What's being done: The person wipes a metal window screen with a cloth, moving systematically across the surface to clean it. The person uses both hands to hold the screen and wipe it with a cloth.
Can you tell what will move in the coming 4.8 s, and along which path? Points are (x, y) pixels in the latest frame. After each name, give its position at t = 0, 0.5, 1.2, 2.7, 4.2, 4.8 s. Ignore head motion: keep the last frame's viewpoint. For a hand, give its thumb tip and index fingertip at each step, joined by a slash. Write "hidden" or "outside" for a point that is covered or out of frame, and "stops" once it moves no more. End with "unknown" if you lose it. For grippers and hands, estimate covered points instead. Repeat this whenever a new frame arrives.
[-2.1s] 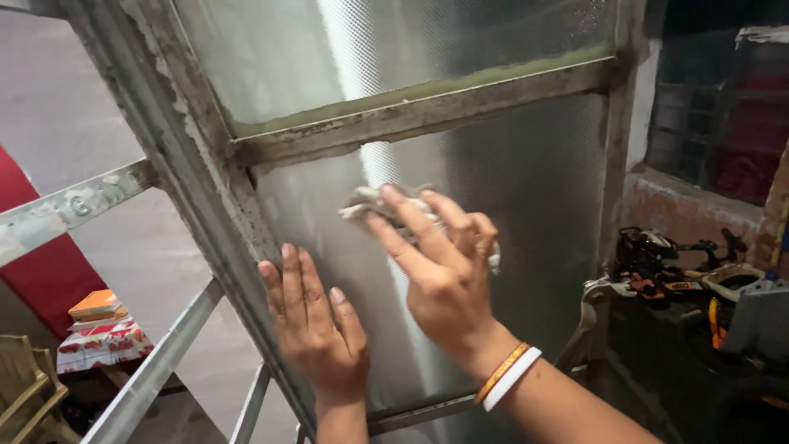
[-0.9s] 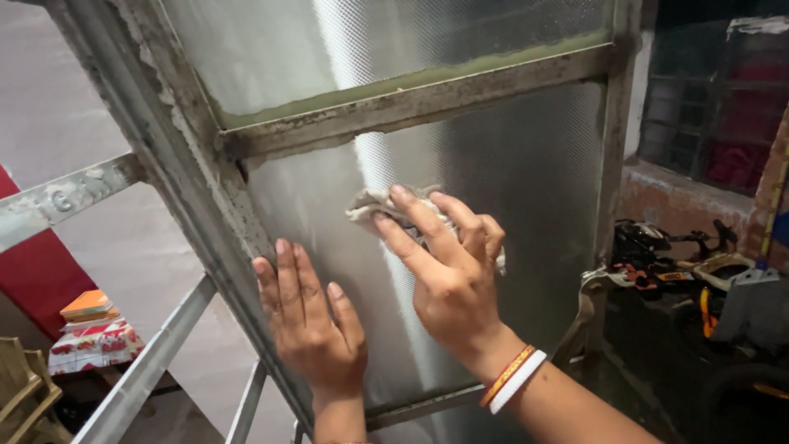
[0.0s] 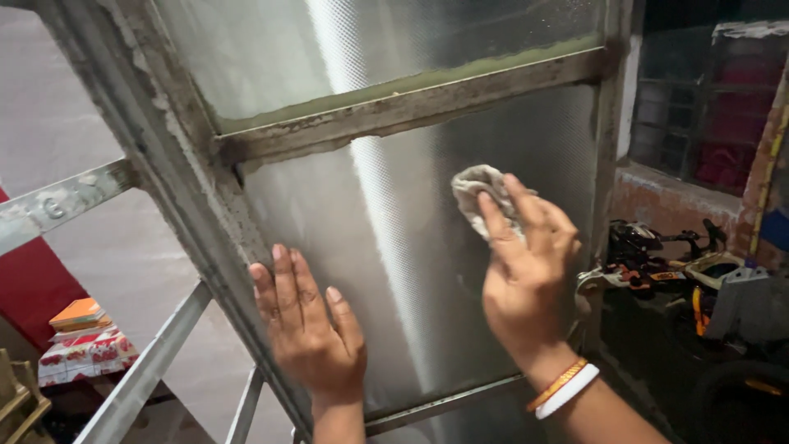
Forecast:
crumpled off-white cloth: (487, 201) (534, 177) (568, 189) (625, 238) (565, 289) (592, 275)
left hand: (326, 292)/(296, 255) (325, 292)/(294, 253) (346, 291)/(319, 254) (516, 299)/(497, 251) (513, 298)/(495, 250) (511, 293)/(493, 245)
right hand: (503, 245)/(475, 198) (537, 218)/(521, 170) (559, 242)/(558, 182) (624, 296)/(613, 235) (576, 339)/(561, 282) (595, 327)/(585, 269)

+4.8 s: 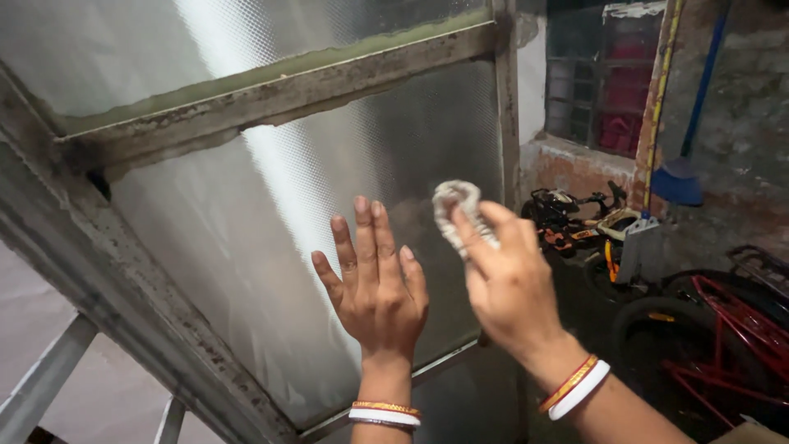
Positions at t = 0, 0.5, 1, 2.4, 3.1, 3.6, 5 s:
crumpled off-white cloth: (461, 216) (442, 240) (429, 229) (397, 196) (295, 229) (295, 222) (207, 272)
left hand: (400, 250)/(376, 208) (401, 266)/(376, 222) (351, 312)/(310, 264) (272, 317)/(181, 284) (240, 327)/(152, 292) (231, 331)/(150, 291) (156, 368)/(109, 308)
right hand: (471, 260)/(454, 212) (453, 281)/(436, 231) (442, 270)/(426, 222) (392, 238)/(386, 185) (308, 272)/(278, 220) (301, 269)/(277, 213) (199, 301)/(152, 285)

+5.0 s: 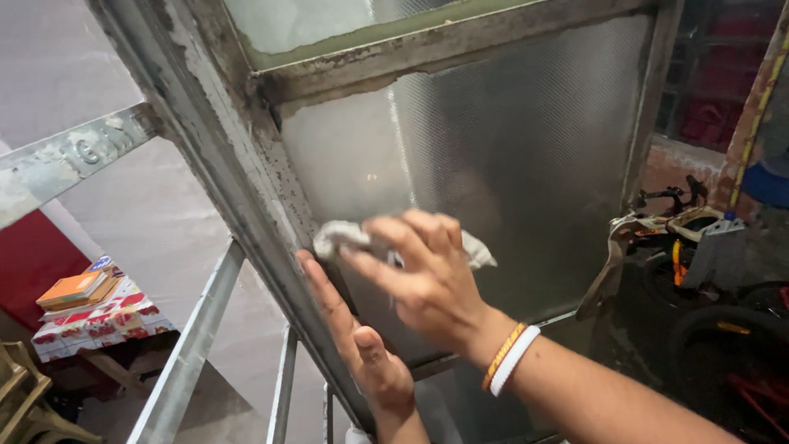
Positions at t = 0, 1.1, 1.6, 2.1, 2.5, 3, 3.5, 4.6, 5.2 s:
crumpled off-white cloth: (394, 244) (407, 273) (408, 286) (399, 288) (395, 235) (384, 242) (363, 251) (397, 240) (481, 207)
left hand: (358, 337)/(311, 260) (355, 332)/(305, 258) (352, 326)/(297, 259) (418, 339)/(368, 309) (422, 307)/(376, 264) (418, 255)/(380, 225) (384, 263)/(362, 245) (421, 255)/(393, 223) (489, 254)/(490, 210)
right hand: (382, 271)/(348, 248) (381, 304)/(361, 282) (383, 318)/(368, 298) (387, 329)/(370, 306) (388, 270)/(364, 236) (520, 233)/(523, 184) (570, 192)/(565, 154) (587, 203)/(581, 161) (657, 220)/(654, 177)

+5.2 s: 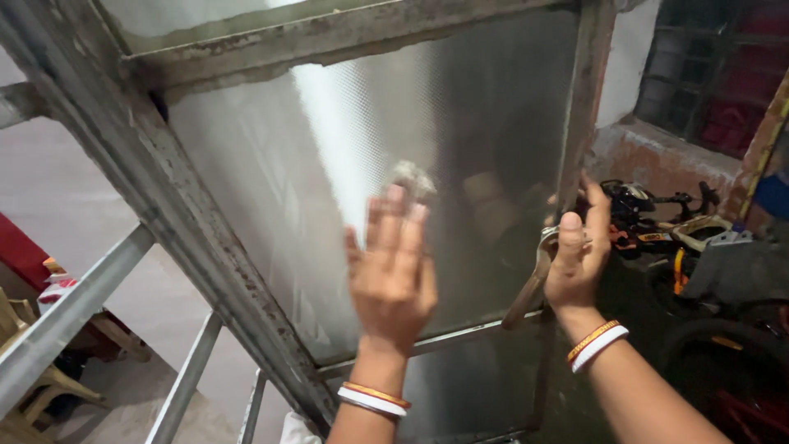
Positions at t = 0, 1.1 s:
crumpled off-white cloth: (407, 197) (529, 221)
left hand: (414, 243)/(413, 200) (509, 258)/(539, 223)
right hand: (569, 216)/(576, 175) (606, 231)/(616, 188)

